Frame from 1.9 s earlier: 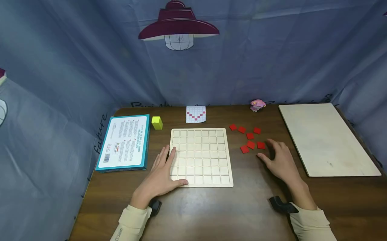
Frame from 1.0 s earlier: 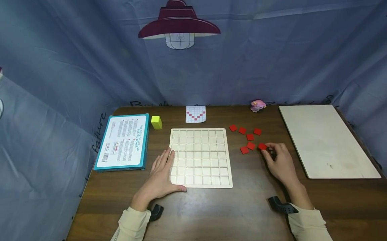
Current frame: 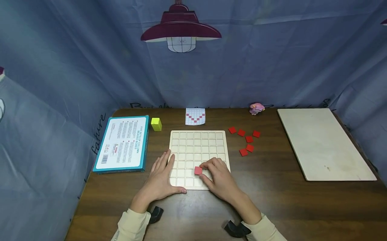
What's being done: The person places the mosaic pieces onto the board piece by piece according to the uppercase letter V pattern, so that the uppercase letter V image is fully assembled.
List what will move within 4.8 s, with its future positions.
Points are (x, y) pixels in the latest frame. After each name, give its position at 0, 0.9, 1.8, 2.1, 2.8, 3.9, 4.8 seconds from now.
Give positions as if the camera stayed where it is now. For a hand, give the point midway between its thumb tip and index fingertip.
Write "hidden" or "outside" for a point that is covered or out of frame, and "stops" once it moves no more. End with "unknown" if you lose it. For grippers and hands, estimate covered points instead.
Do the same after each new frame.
red square mosaic tile: (250, 148) (250, 148) (250, 148) (250, 148) (250, 148) (207, 158) (190, 164)
right hand: (204, 172) (203, 174) (226, 158) (256, 150) (257, 150) (214, 159) (195, 165)

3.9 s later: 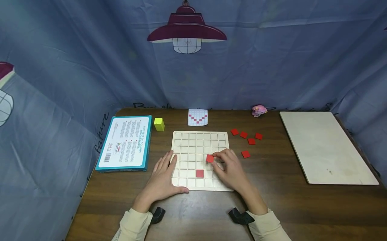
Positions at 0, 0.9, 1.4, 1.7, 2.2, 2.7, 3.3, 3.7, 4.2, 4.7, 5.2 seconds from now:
red square mosaic tile: (210, 159) (192, 165) stops
red square mosaic tile: (246, 154) (246, 154) (246, 154) (246, 154) (245, 154) (247, 153) (246, 152) (226, 152) (193, 156) (185, 157) (184, 156)
right hand: (216, 160) (197, 166) (197, 165) (216, 155) (249, 155) (254, 154) (253, 154) (232, 155) (198, 157) (190, 157) (189, 157)

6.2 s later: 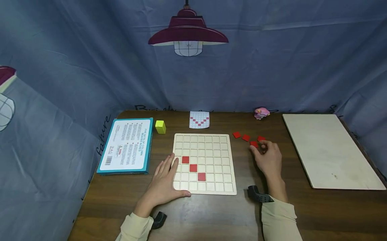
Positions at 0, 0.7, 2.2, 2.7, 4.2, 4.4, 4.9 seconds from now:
red square mosaic tile: (254, 144) (255, 145) (179, 150) stops
right hand: (260, 146) (262, 147) (184, 151) (182, 153) (270, 140) stops

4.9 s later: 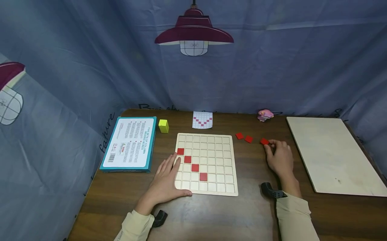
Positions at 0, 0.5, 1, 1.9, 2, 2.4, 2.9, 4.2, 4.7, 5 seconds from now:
red square mosaic tile: (264, 141) (254, 147) (224, 161) (211, 169) stops
right hand: (273, 144) (261, 150) (231, 163) (218, 170) (217, 171) (217, 171) (217, 170) (256, 141) (257, 142) (257, 145)

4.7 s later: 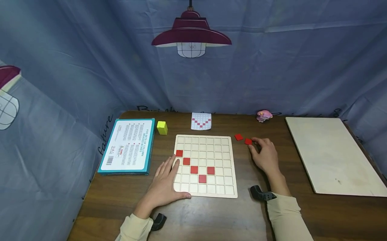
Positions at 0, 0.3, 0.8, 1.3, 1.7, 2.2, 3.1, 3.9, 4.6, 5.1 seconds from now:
red square mosaic tile: (249, 142) (248, 143) (238, 151) (223, 161) (219, 162) stops
red square mosaic tile: (239, 137) (239, 137) (239, 137) (239, 137) (239, 137) (239, 137) (239, 137) (239, 137) (241, 141) (237, 149)
right hand: (256, 143) (256, 146) (246, 153) (229, 163) (226, 164) (225, 163) (230, 155) (246, 138) (249, 143) (244, 150)

